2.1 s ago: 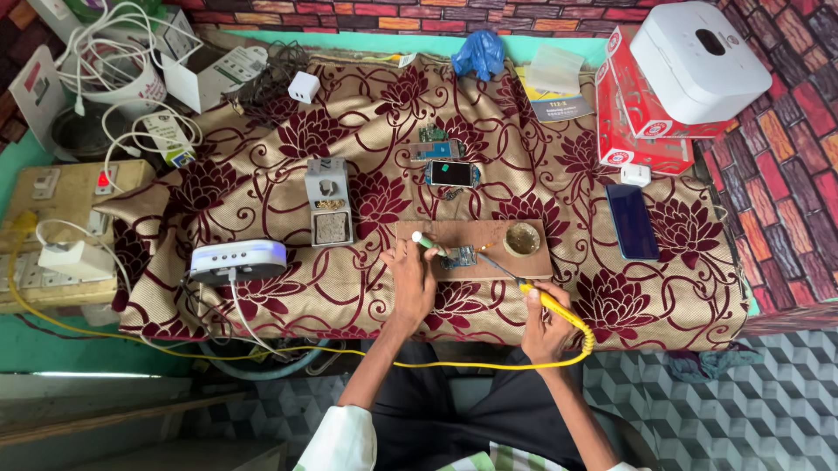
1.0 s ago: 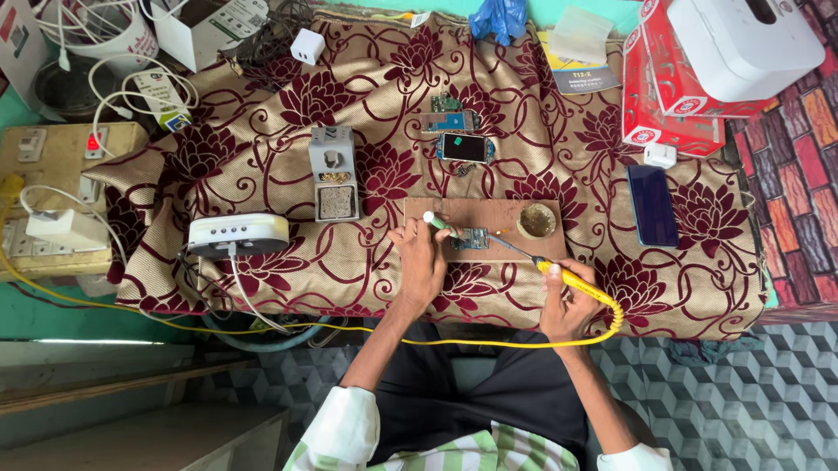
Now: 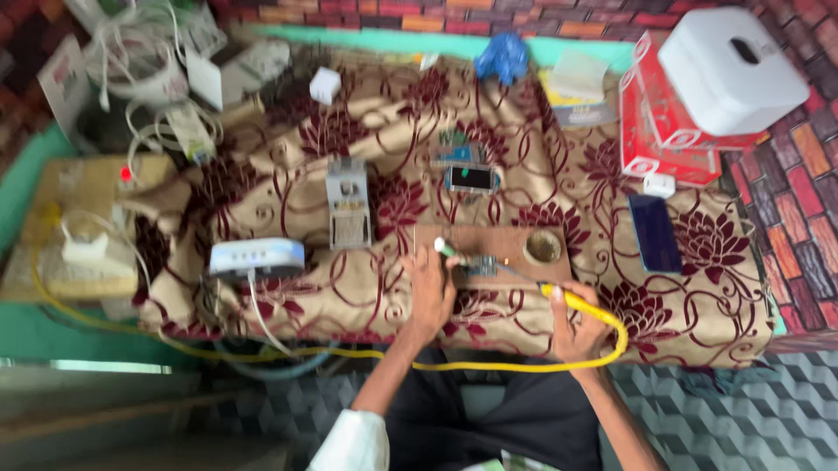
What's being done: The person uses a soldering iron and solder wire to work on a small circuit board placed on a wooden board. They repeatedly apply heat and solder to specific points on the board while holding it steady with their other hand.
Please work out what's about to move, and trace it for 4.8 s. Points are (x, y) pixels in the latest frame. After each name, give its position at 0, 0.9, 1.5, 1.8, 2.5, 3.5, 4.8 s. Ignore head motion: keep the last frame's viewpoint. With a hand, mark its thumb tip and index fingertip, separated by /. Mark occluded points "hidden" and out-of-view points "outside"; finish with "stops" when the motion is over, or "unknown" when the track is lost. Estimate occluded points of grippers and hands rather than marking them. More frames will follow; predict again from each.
yellow soldering iron: (557, 293) (559, 282) (555, 279) (554, 275) (554, 273) (542, 236) (547, 285)
right hand: (556, 293)/(562, 285) (556, 281)/(557, 277) (551, 273)/(553, 275) (553, 270)/(558, 272) (550, 264)/(557, 268) (522, 232)/(541, 240) (544, 276)/(551, 291)

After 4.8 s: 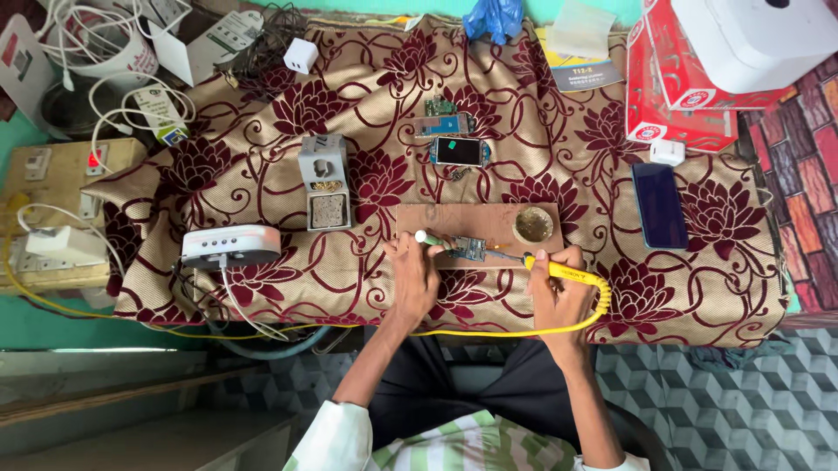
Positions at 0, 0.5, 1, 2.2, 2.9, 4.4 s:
yellow soldering iron: (541, 266) (549, 261) (535, 286) (497, 331) (584, 299) (542, 296)
green screwdriver with white cap: (432, 241) (433, 241) (436, 242) (439, 248) stops
right hand: (537, 256)/(544, 272) (547, 253)/(549, 265) (530, 292)/(532, 279) (508, 359)/(489, 337) (609, 317)/(595, 298) (546, 295)/(546, 290)

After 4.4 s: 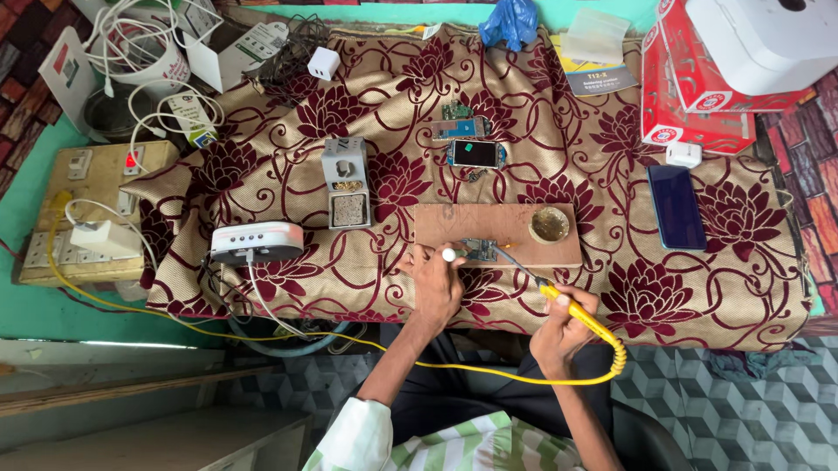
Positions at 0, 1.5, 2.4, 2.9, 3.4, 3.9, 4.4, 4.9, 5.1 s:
yellow soldering iron: (558, 297) (572, 275) (543, 244) (537, 250) (560, 259) (578, 241) (646, 270) (607, 258) (597, 253)
left hand: (456, 256)/(459, 251) (457, 262)/(462, 256) (452, 271)/(458, 263) (451, 272)/(458, 265) (454, 276)/(463, 257) (451, 277)/(462, 267) (445, 273)/(452, 255) stops
right hand: (562, 296)/(561, 291) (592, 266)/(580, 277) (536, 238)/(551, 249) (517, 243)/(532, 250) (571, 245)/(570, 272) (593, 230)/(588, 250) (686, 270)/(657, 282) (610, 248)/(617, 261) (600, 239)/(607, 254)

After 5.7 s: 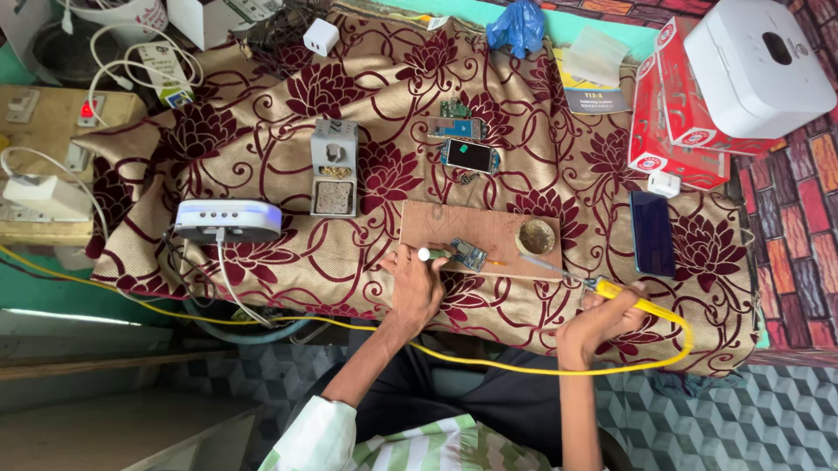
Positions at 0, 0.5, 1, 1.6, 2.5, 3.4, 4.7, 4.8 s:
yellow soldering iron: (609, 289) (564, 291) (556, 277) (546, 264) (548, 295) (547, 279) (540, 266) (539, 266)
green screwdriver with white cap: (435, 254) (436, 257) (441, 257) (444, 259) (434, 255) (440, 256) (449, 262) (451, 264)
right hand: (641, 284)/(618, 300) (587, 284)/(567, 301) (580, 267)/(566, 284) (565, 255)/(551, 270) (566, 284)/(554, 298) (569, 272)/(555, 282) (556, 254)/(544, 267) (554, 252)/(545, 267)

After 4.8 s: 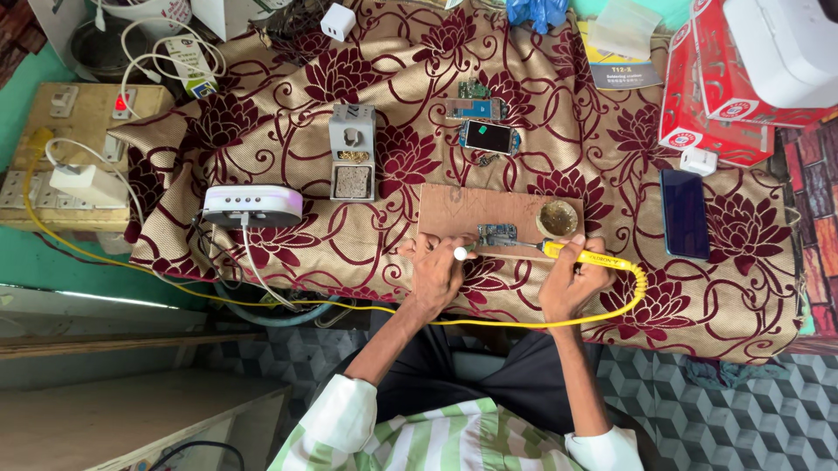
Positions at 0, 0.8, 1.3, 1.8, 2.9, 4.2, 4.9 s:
yellow soldering iron: (559, 251) (561, 243) (564, 242) (562, 239) (601, 269) (596, 252) (565, 234)
right hand: (575, 236)/(565, 252) (576, 227)/(569, 247) (575, 227)/(569, 249) (571, 221)/(567, 242) (622, 265)/(617, 273) (617, 242)/(608, 256) (555, 216)/(561, 240)

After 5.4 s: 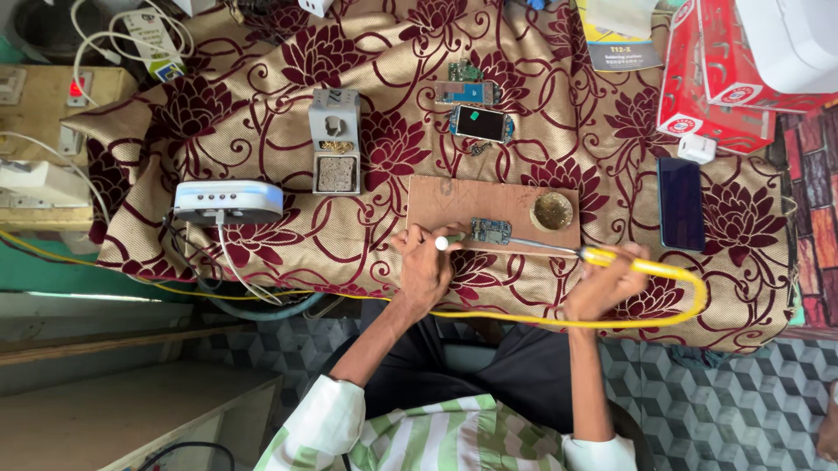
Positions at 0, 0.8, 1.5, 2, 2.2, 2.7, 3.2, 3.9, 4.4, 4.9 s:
yellow soldering iron: (600, 256) (596, 254) (570, 224) (571, 234) (574, 237) (566, 252) (607, 268) (612, 246) (635, 263) (597, 266)
right hand: (628, 246)/(613, 251) (623, 248)/(603, 254) (558, 217)/(568, 214) (563, 232)/(572, 231) (566, 238)/(578, 230) (563, 257)/(566, 244) (608, 274)/(613, 264) (607, 246)/(615, 241) (663, 267)/(639, 264) (625, 261)/(600, 262)

